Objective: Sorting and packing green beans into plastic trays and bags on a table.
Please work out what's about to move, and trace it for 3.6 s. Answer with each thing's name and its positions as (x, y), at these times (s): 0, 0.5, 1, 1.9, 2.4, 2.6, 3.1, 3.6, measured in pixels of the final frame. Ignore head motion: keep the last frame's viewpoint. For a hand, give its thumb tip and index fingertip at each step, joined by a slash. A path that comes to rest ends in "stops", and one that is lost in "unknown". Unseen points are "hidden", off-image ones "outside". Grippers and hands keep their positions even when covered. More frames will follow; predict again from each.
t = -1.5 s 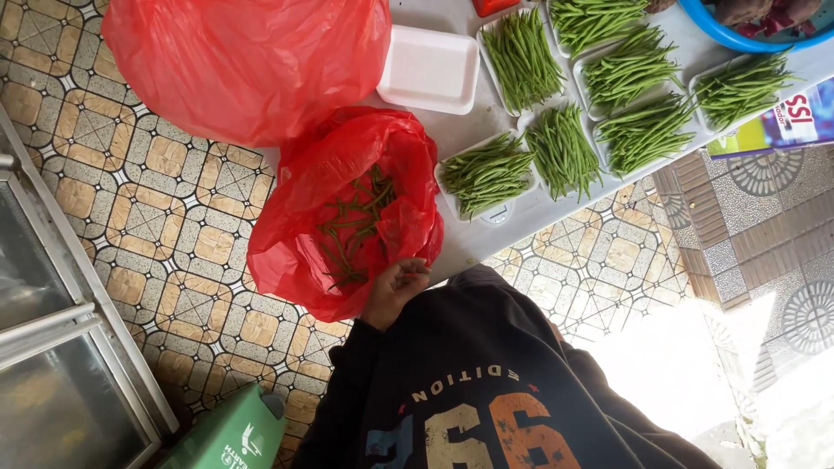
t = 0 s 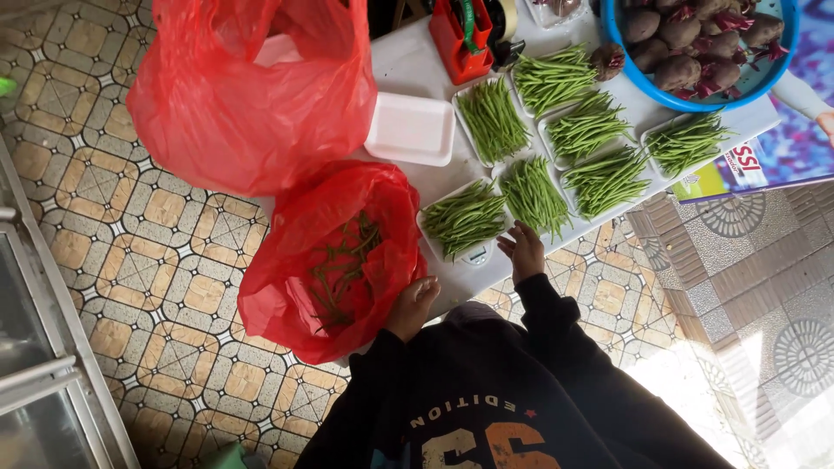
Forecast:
white tray of green beans: (465, 219) (467, 219) (469, 214) (469, 210) (471, 215) (474, 211) (467, 192) (456, 183)
empty white foam tray: (410, 128) (410, 128) (410, 128) (389, 126) stops
left hand: (441, 284)/(436, 279) (425, 204)/(420, 203) (407, 151)/(407, 165) (412, 181)/(413, 155) (423, 194)/(420, 203) (430, 182)/(429, 193) (438, 149)/(430, 157) (385, 133)/(378, 130)
right hand: (518, 227)/(516, 221) (511, 220)/(504, 213) (512, 214)/(507, 203) (510, 216)/(508, 205) (507, 227)/(508, 217) (507, 230)/(510, 218) (490, 231)/(504, 203) (477, 226)/(502, 193)

